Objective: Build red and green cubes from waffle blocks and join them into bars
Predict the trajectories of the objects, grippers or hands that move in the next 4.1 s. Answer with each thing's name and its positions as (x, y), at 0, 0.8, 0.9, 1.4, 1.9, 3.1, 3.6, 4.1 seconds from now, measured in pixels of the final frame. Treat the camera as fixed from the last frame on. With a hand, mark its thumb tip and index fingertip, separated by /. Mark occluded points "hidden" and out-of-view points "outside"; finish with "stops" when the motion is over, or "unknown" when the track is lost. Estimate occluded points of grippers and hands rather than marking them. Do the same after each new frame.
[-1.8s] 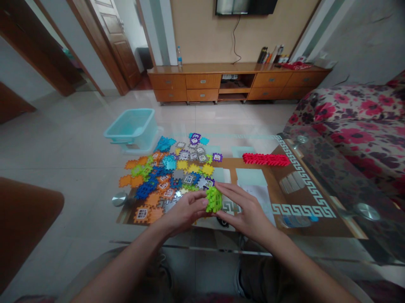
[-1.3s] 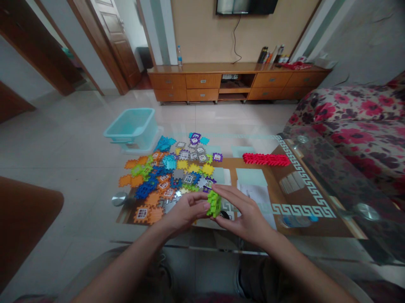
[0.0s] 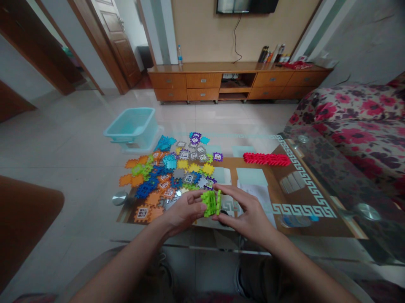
green waffle block cube: (211, 204) (211, 218) (209, 216) (208, 215) (209, 215) stops
left hand: (209, 208)/(215, 195) (215, 215)/(223, 213) (213, 213)/(221, 213) (210, 198)/(221, 204) (212, 199)/(222, 205) (211, 208)/(218, 209) stops
right hand: (216, 215)/(214, 186) (219, 226)/(204, 203) (216, 228)/(205, 201) (216, 224)/(206, 203) (214, 224)/(203, 202) (218, 223)/(205, 200) (217, 222)/(207, 198) (218, 220)/(209, 199)

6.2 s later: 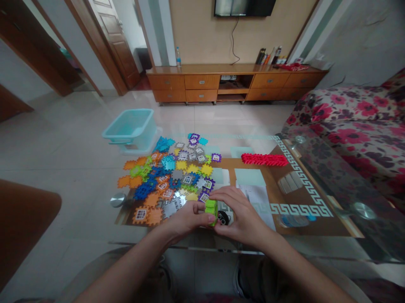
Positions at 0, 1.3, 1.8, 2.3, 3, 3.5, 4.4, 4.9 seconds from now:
green waffle block cube: (211, 210) (212, 207) (213, 206) (215, 207) (284, 178) stops
left hand: (216, 220)/(217, 220) (215, 216)/(214, 220) (215, 215)/(216, 219) (209, 208)/(218, 218) (205, 191)/(222, 213) (206, 192)/(223, 213) (207, 194)/(221, 213) (210, 200)/(222, 214)
right hand: (220, 218)/(209, 199) (219, 216)/(210, 196) (221, 217)/(211, 196) (222, 216)/(212, 196) (286, 183)/(280, 174) (291, 180)/(280, 171) (293, 183)/(280, 172) (284, 172)/(285, 165)

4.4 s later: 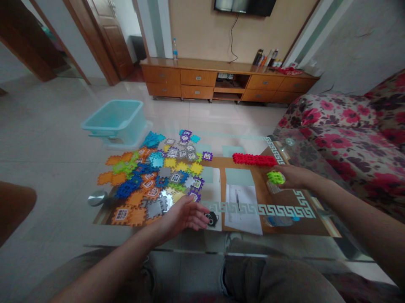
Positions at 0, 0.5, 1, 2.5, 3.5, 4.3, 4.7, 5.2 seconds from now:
left hand: (194, 194)/(208, 214) (196, 201)/(208, 215) (197, 202)/(208, 215) (198, 205)/(208, 216) stops
right hand: (281, 184)/(269, 173) (273, 173)/(275, 167) (263, 172)/(268, 170) unknown

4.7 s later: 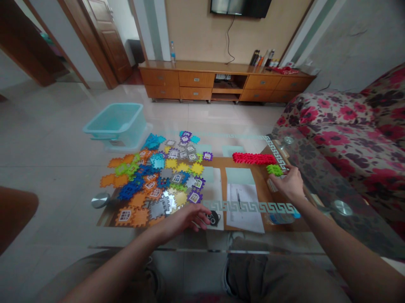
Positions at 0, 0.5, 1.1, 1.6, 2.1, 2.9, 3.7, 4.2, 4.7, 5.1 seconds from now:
blue waffle tile with white window: (178, 178) (178, 178) (178, 178) (178, 178) (173, 177) (162, 175) (155, 172) (151, 172) stops
left hand: (201, 205)/(210, 215) (201, 205)/(210, 216) (189, 193)/(196, 203) (164, 187)/(167, 179) (173, 192)/(179, 183) (162, 178)/(168, 173) (151, 173)/(154, 167) (178, 196)/(185, 187) (171, 189)/(177, 188) (175, 189)/(178, 192)
right hand: (271, 174)/(284, 168) (272, 174)/(284, 167) (263, 175)/(275, 164) (202, 196)/(204, 188) (199, 214)/(199, 215) (200, 213)/(199, 214) (202, 210)/(202, 211) stops

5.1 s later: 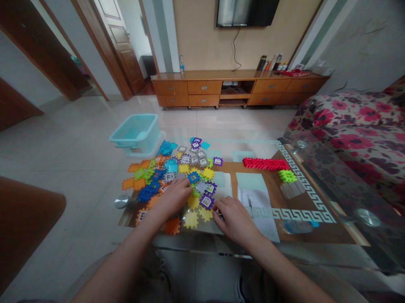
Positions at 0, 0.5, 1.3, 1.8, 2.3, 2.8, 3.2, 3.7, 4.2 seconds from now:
green waffle tile: (192, 188) (190, 189) (205, 207) (188, 186) (181, 185) (183, 186) (180, 181) (181, 180) (188, 181)
purple waffle tile with white window: (209, 189) (209, 189) (209, 189) (209, 189) (210, 189) (206, 194) stops
left hand: (188, 193)/(191, 196) (194, 190)/(196, 191) (205, 193)/(204, 194) (187, 180)/(184, 186) (181, 177)/(179, 179) (185, 179)/(184, 181) (175, 176)/(181, 175) (175, 177)/(181, 175) (185, 178)/(189, 177)
right hand: (215, 212)/(215, 213) (219, 207)/(218, 209) (209, 207)/(210, 203) (215, 196)/(217, 185) (213, 192)/(216, 188) (212, 193)/(210, 188) (216, 195)/(210, 182) (215, 195)/(213, 182) (217, 199)/(217, 182)

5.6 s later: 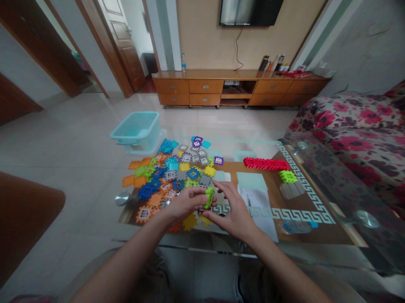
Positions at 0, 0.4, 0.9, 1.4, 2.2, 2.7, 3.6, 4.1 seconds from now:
green waffle tile: (208, 199) (207, 200) (207, 202) (207, 202) (210, 200) (211, 199) (214, 196) (215, 194)
green waffle tile: (190, 184) (190, 184) (190, 184) (190, 184) (190, 184) (190, 184) (194, 186) (198, 176)
left hand: (210, 199)/(213, 195) (209, 200)/(212, 197) (211, 203)/(214, 202) (211, 203)/(213, 204) (212, 207)/(212, 209) (211, 205)/(214, 207) (195, 190)/(194, 186) (193, 176)/(192, 181)
right hand: (206, 210)/(210, 183) (211, 208)/(208, 189) (214, 210)/(209, 193) (212, 212)/(209, 193) (217, 211)/(211, 193) (216, 209)/(212, 191) (217, 205)/(216, 188) (217, 203)/(218, 187)

